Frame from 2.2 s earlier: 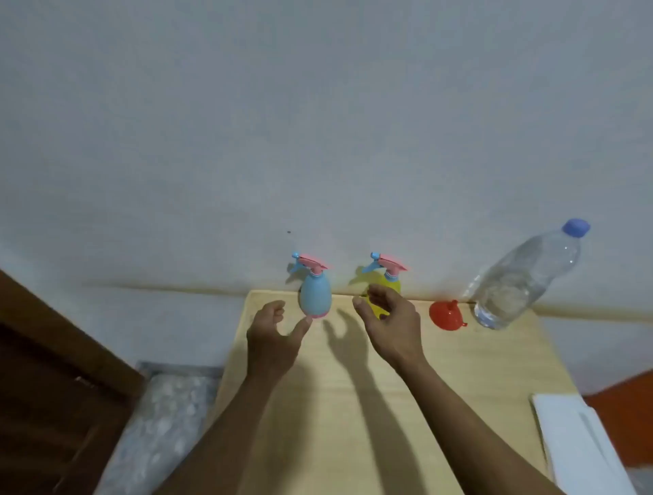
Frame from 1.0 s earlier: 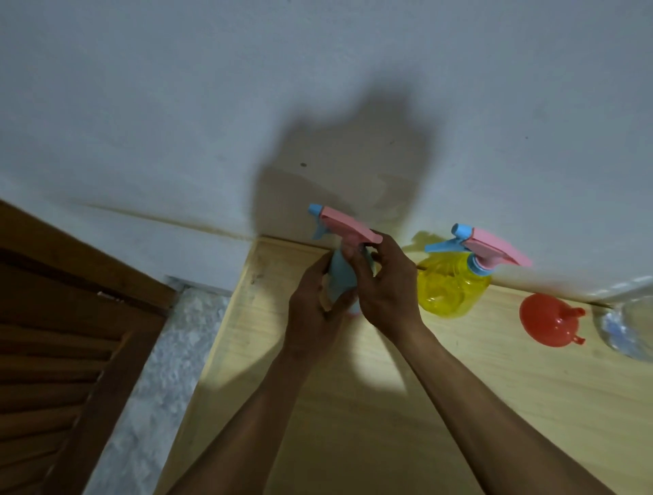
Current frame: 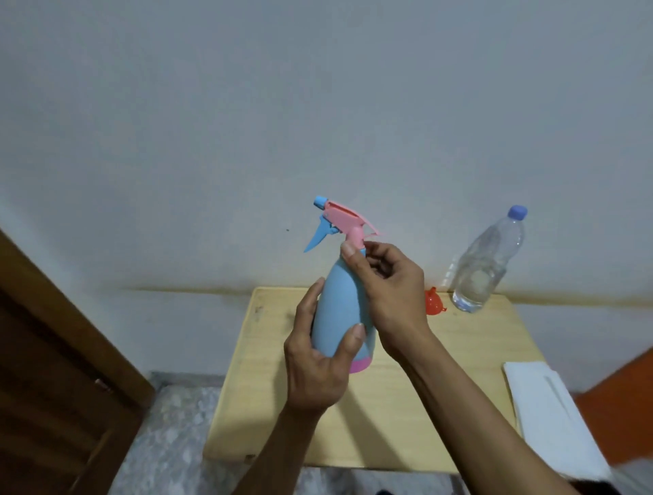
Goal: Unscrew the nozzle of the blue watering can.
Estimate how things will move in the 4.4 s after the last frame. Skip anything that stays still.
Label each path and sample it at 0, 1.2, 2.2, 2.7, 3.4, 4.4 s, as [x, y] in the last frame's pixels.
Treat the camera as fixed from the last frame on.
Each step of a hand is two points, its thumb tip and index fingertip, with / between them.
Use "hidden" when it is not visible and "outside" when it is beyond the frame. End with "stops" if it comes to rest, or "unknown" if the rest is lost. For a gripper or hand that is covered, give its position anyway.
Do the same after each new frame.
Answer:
blue spray bottle body: [342, 314] [365, 331] [351, 333] [352, 339] [342, 349] [327, 352]
pink and blue spray nozzle: [343, 218] [374, 219] [353, 214] [343, 229] [356, 221] [409, 315]
left hand: [358, 323]/[319, 281] [363, 337]/[333, 291] [363, 343]/[326, 289] [373, 357]/[334, 292] [360, 366]/[324, 300] [346, 371]/[310, 325]
right hand: [346, 245]/[351, 247] [373, 252]/[365, 257] [363, 245]/[361, 238] [353, 257]/[354, 255] [360, 244]/[350, 251] [409, 329]/[406, 336]

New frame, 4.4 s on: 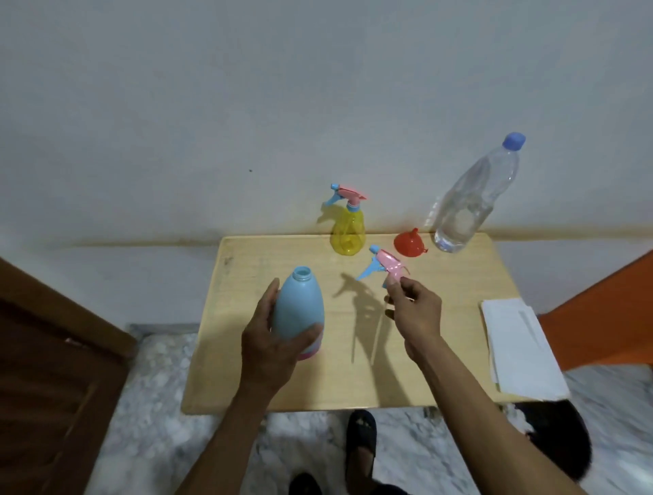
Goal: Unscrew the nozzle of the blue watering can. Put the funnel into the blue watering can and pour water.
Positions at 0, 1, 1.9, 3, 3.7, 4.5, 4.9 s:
blue spray bottle body: [299, 311] [322, 323] [325, 320] [326, 319] [327, 315] [326, 322] [327, 324]
pink and blue spray nozzle: [389, 263] [367, 300] stops
red funnel: [410, 243] [410, 243] [406, 238] [373, 260] [350, 262] [331, 282] [329, 286]
left hand: [321, 330]/[280, 282] [343, 326]/[319, 297] [356, 307]/[324, 288] [342, 324]/[308, 289] [338, 315]/[322, 293] [336, 315]/[315, 296] [335, 317]/[318, 299]
right hand: [388, 279]/[386, 286] [370, 299]/[382, 306] [392, 237]/[415, 232] [370, 265]/[375, 236] [354, 274]/[355, 267] [343, 305]/[340, 297] [344, 306]/[339, 296]

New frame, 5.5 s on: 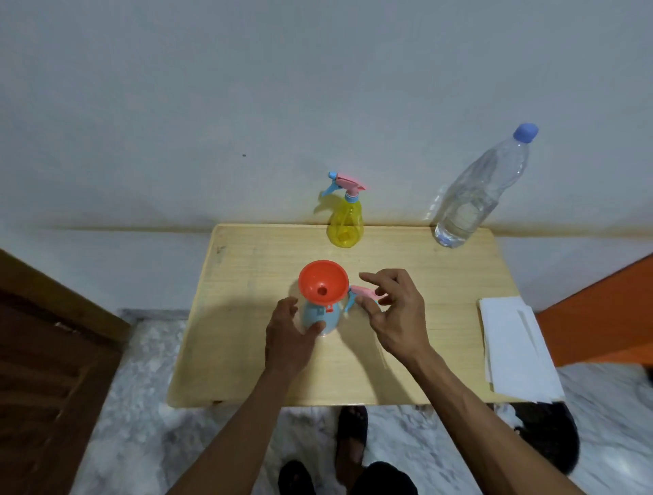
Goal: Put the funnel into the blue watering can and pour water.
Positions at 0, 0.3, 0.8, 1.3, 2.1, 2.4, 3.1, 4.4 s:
clear plastic water bottle: [480, 191] [480, 191] [480, 191] [485, 184] [487, 202] [465, 261] [453, 318] [453, 316]
blue bottle cap: [525, 133] [525, 133] [525, 133] [526, 131] [534, 139] [516, 201] [516, 282] [523, 279]
left hand: [322, 325]/[297, 304] [385, 355]/[368, 337] [477, 246]/[456, 225] [518, 191]/[482, 178] [520, 201]/[483, 178] [499, 269]/[465, 235] [484, 338]/[447, 302] [487, 333]/[467, 303]
right hand: [362, 297]/[360, 275] [426, 280]/[433, 265] [554, 174]/[560, 166] [526, 129]/[529, 120] [530, 141]/[530, 131] [507, 204]/[509, 190] [488, 286]/[503, 265] [497, 282]/[512, 266]

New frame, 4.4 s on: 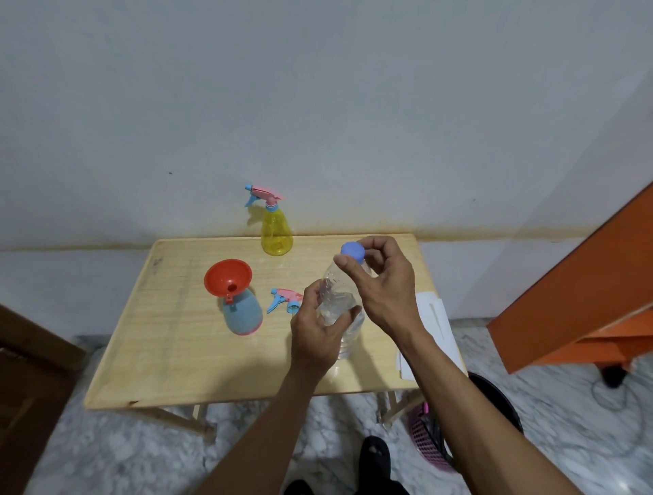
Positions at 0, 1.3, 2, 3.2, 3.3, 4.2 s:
clear plastic water bottle: [342, 301] [343, 301] [349, 293] [339, 290] [333, 285] [302, 263]
blue bottle cap: [353, 251] [356, 243] [371, 323] hidden hidden [367, 327]
left hand: [353, 308]/[333, 282] [352, 311]/[330, 283] [357, 307]/[325, 282] [307, 274]/[289, 261] [264, 264]/[252, 257] [254, 287]/[217, 260]
right hand: [337, 257]/[355, 244] [347, 248]/[354, 226] [366, 326]/[373, 320] [306, 304]/[361, 257] [304, 301]/[351, 254] [293, 284]/[277, 223]

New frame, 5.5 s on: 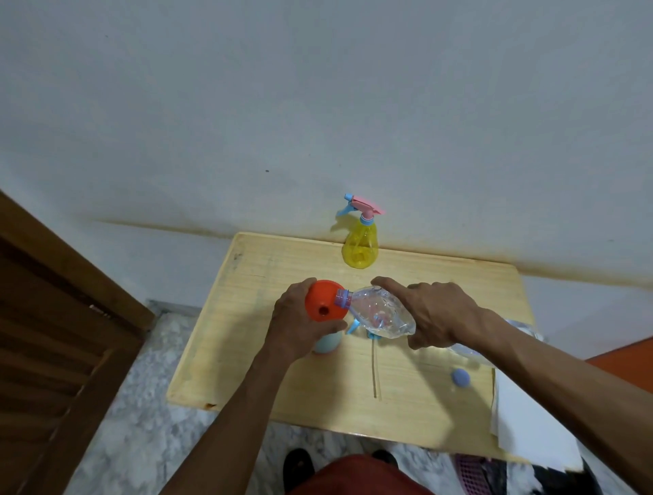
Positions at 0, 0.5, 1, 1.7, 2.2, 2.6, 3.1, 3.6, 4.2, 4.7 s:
red funnel: [325, 300] [325, 301] [325, 301] [325, 301] [326, 301] [326, 302] [329, 302] [330, 303] [332, 303] [340, 301]
clear plastic water bottle: [423, 320] [423, 322] [424, 322] [425, 322] [427, 323] [428, 324] [437, 312] [475, 313] [484, 327] [492, 332]
right hand: [408, 337]/[376, 273] [412, 339]/[378, 277] [412, 340]/[376, 277] [414, 341]/[377, 280] [414, 342]/[377, 277] [409, 341]/[377, 273] [403, 318]/[436, 243] [441, 307]/[513, 273] [444, 324]/[517, 289] [446, 332]/[524, 296]

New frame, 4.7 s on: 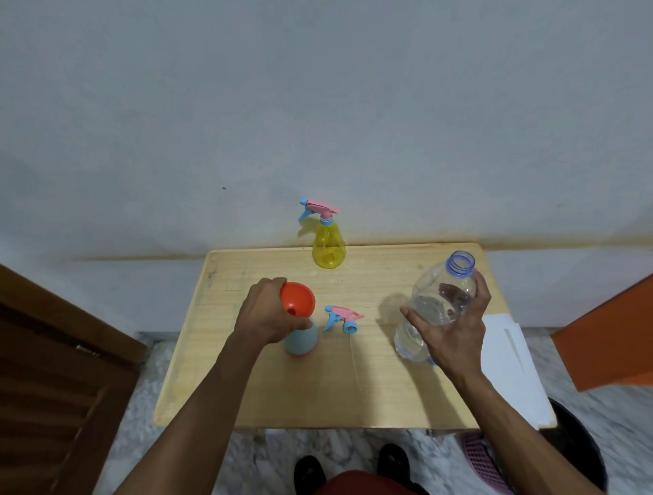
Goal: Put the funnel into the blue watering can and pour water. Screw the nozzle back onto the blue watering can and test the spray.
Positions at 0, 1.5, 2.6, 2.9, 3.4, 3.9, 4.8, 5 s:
blue spray bottle body: [300, 340] [300, 340] [296, 331] [298, 330] [293, 328] [291, 325] [255, 328] [257, 324]
pink and blue spray nozzle: [344, 313] [344, 313] [345, 315] [345, 316] [337, 289] [344, 204] [277, 236] [278, 232]
red funnel: [298, 300] [383, 343] [362, 354] stops
left hand: [314, 323]/[284, 279] [397, 356]/[354, 315] [307, 341]/[277, 314] [312, 335]/[284, 311] [306, 329]/[282, 310] [302, 329]/[282, 301] [263, 330]/[241, 281] [263, 324]/[243, 277]
right hand: [402, 314]/[465, 269] [415, 328]/[476, 270] [344, 314]/[361, 321] [343, 317]/[361, 321] [330, 291]/[345, 301] [318, 224]/[322, 222] [238, 276]/[231, 258] [240, 273]/[240, 255]

